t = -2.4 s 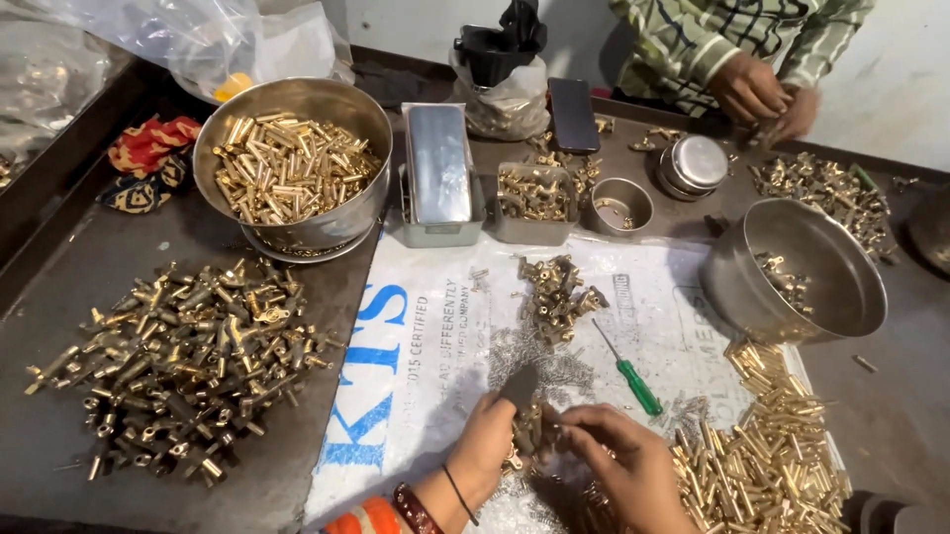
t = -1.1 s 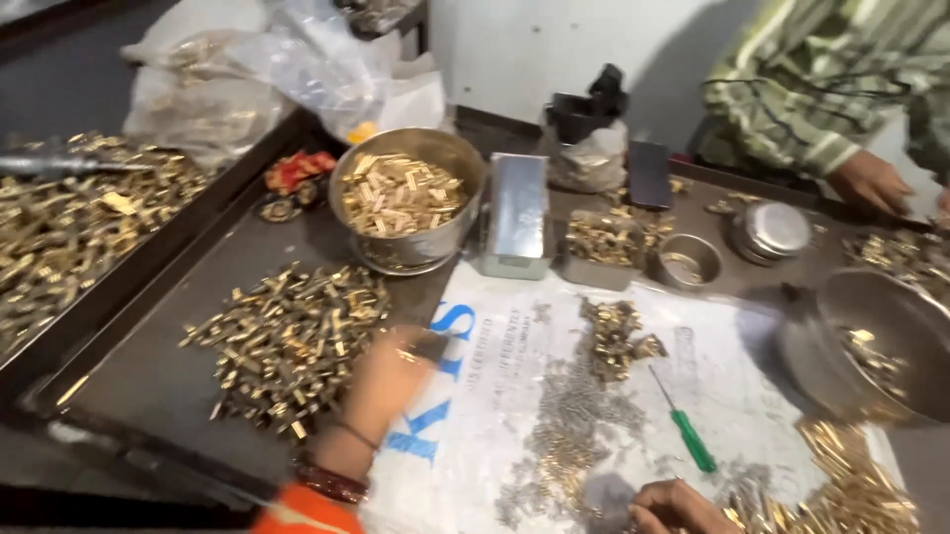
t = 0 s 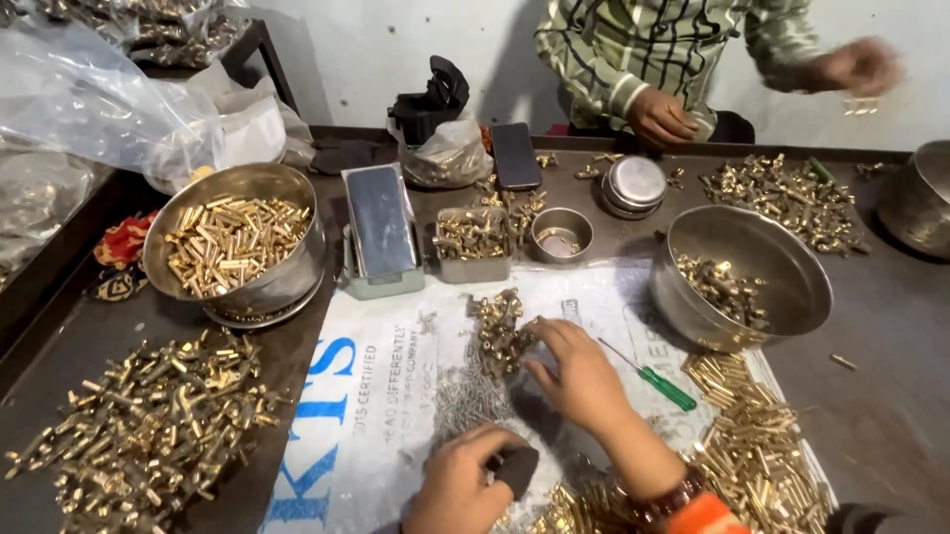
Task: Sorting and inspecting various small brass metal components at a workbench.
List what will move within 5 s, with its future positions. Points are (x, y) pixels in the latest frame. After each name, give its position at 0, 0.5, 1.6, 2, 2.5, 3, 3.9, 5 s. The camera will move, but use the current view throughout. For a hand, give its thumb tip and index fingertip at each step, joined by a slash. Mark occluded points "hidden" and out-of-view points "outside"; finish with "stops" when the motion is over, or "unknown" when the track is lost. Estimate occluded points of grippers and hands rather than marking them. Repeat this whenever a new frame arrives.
small heap of brass T-fittings: (500, 329) (515, 332) (554, 402) stops
brass T-fitting: hidden hidden hidden hidden (523, 440) (503, 448) (520, 456) (548, 494)
left hand: (512, 467)/(520, 447) (485, 462)/(497, 436) outside outside (513, 485)/(515, 420) (488, 428)/(525, 432) (523, 476)/(545, 446) (534, 523)/(561, 481)
right hand: (536, 360)/(538, 330) (487, 330)/(490, 310) (619, 456)/(612, 431) (605, 416)/(602, 387) (551, 445)/(548, 424) (561, 484)/(563, 458) (577, 498)/(560, 486) (569, 496)/(567, 472)

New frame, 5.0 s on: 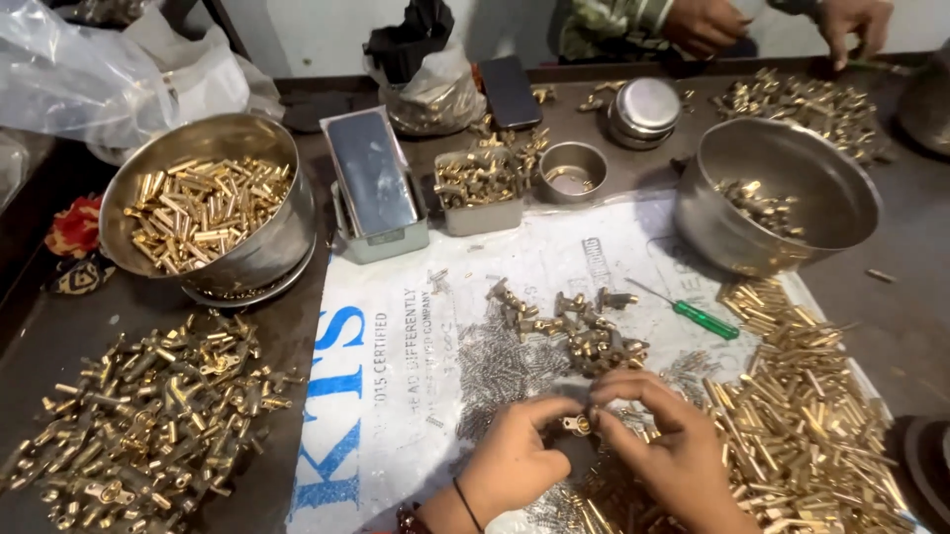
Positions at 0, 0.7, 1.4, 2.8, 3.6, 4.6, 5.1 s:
brass T-fitting: (577, 424) (570, 415) (555, 409) (580, 428) (549, 435) (546, 435) hidden
left hand: (566, 454)/(589, 409) (572, 453)/(592, 413) (568, 436)/(585, 408) (589, 464)/(597, 456) (555, 393)/(574, 428) (540, 402)/(555, 406) (565, 412)/(567, 440)
right hand: (602, 422)/(598, 399) (659, 371)/(658, 357) (694, 377)/(702, 364) (606, 427)/(604, 388) (646, 411)/(630, 395) (573, 429)/(576, 408) (626, 363)/(631, 335)

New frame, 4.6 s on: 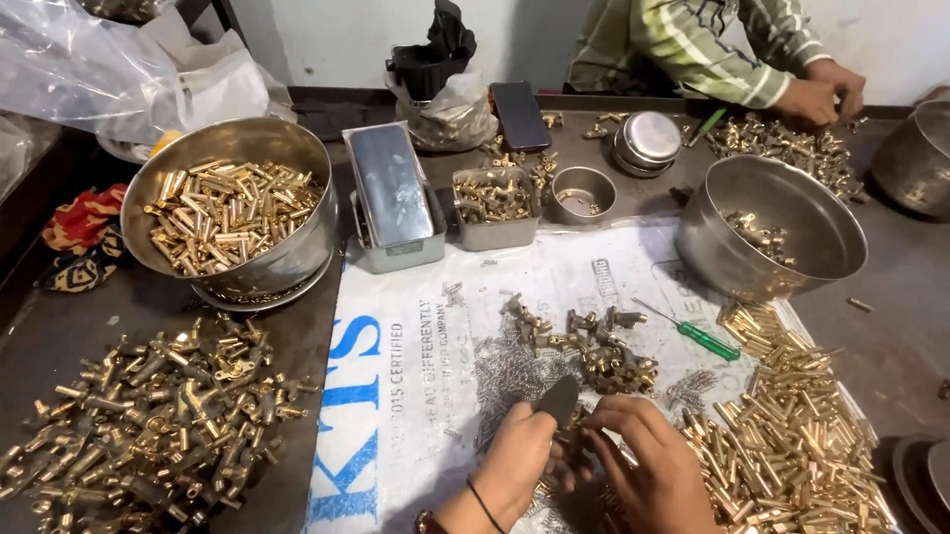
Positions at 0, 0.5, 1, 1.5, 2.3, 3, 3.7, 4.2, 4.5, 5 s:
brass T-fitting: hidden hidden (614, 372) (589, 391) (563, 404) (574, 420) (574, 439) (582, 430) (590, 433) (596, 445)
left hand: (555, 416)/(570, 420) (580, 425)/(581, 453) (583, 452)/(600, 447) (572, 445)/(573, 394) (568, 424)/(553, 392) (577, 449)/(581, 427) (577, 463)/(585, 448) (581, 461)/(589, 431) (586, 471)/(598, 435) (593, 483)/(605, 464)
right hand: (593, 441)/(596, 421) (637, 379)/(641, 353) (620, 373)/(622, 353) (629, 387)/(618, 374) (629, 425)/(616, 400) (596, 434)/(596, 426) (709, 402)/(717, 392) (617, 437)/(607, 418) (621, 423)/(612, 414) (615, 441)/(617, 430)

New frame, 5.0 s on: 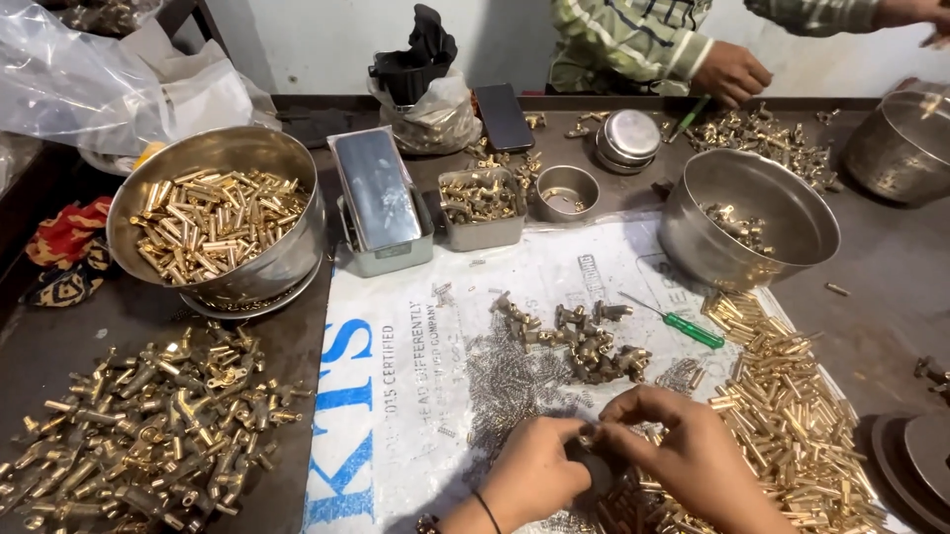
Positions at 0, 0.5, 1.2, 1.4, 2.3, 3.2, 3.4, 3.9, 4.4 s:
brass T-fitting: (588, 436) (577, 446) (554, 440) (553, 432) (554, 460) hidden hidden hidden hidden
brass T-fitting: hidden hidden hidden hidden hidden hidden (619, 355) (639, 359) (639, 359)
left hand: (587, 474)/(598, 454) (574, 420)/(585, 444) (554, 411)/(572, 443) (546, 409)/(570, 440) (555, 426)/(570, 445) (557, 431)/(563, 454) (524, 476)/(543, 465) (501, 509)/(504, 492) (472, 523)/(490, 485)
right hand: (607, 431)/(608, 420) (606, 445)/(597, 429) (592, 430)/(585, 410) (597, 440)/(586, 416) (581, 462)/(583, 449) (619, 378)/(610, 358) (634, 363)/(633, 344) (565, 474)/(566, 450) (591, 502)/(576, 486)

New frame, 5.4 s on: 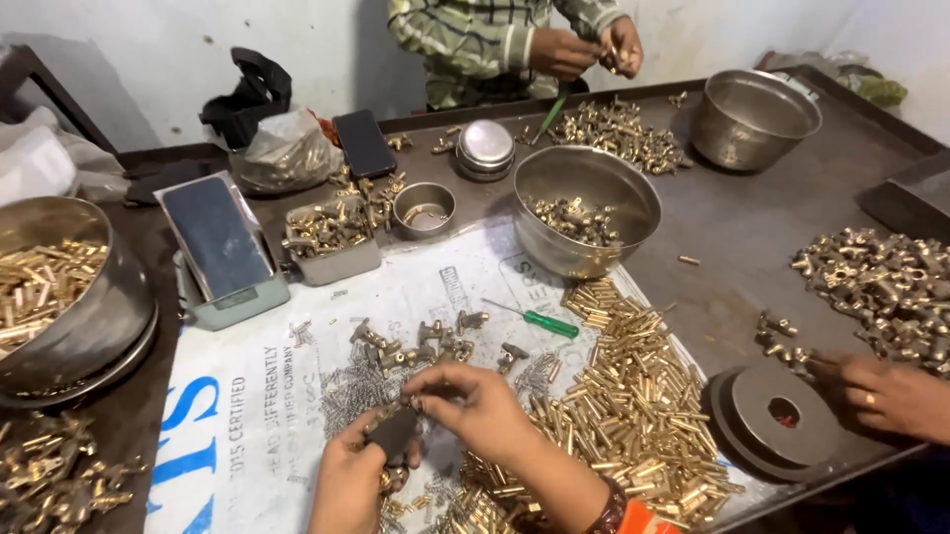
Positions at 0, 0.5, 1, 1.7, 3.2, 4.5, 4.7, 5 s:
brass T-fitting: (386, 415) (389, 425) (395, 443) (400, 450) (435, 458) (460, 489) hidden hidden
left hand: (394, 435)/(410, 413) (406, 438)/(419, 433) (410, 458)/(409, 425) (415, 466)/(421, 436) (457, 475)/(468, 434) (452, 461)/(475, 464) (439, 448)/(460, 459) (438, 454)/(457, 448)
right hand: (423, 406)/(410, 391) (427, 420)/(410, 409) (435, 407)/(431, 394) (424, 420)/(420, 409) (456, 461)/(444, 441) (481, 452)/(473, 426) (639, 354)/(633, 338) (780, 317)/(772, 302)

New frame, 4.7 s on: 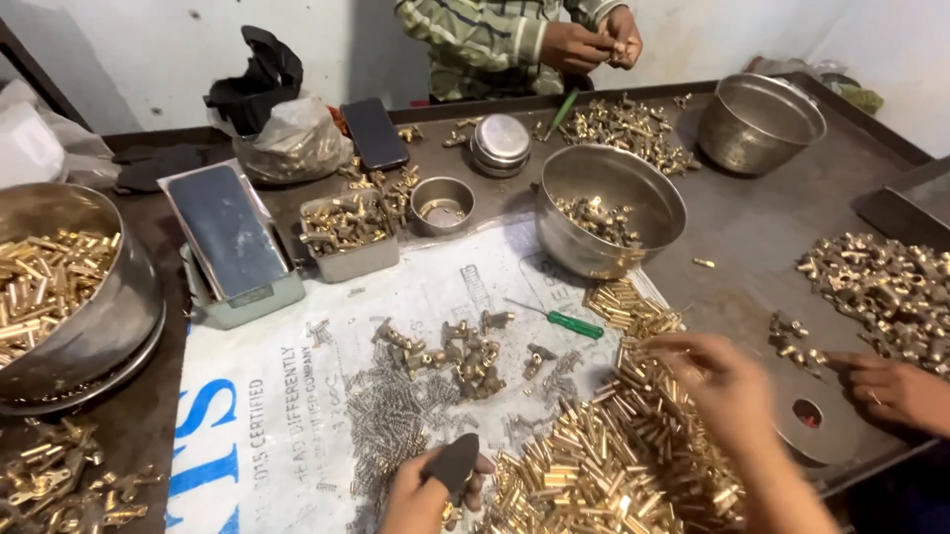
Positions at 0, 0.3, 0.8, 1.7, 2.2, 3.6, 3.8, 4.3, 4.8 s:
few small brass fittings: (794, 340) (794, 340) (762, 327) (769, 331) (785, 324) (777, 328) (772, 325) (759, 312) (758, 244)
right hand: (667, 358)/(660, 342) (790, 323)/(781, 308) (785, 328)/(791, 323) (789, 328)/(795, 328) (803, 336)/(809, 315) (792, 318)/(795, 311) (812, 324)/(804, 311) (754, 316)/(760, 308) (769, 251)/(756, 248)

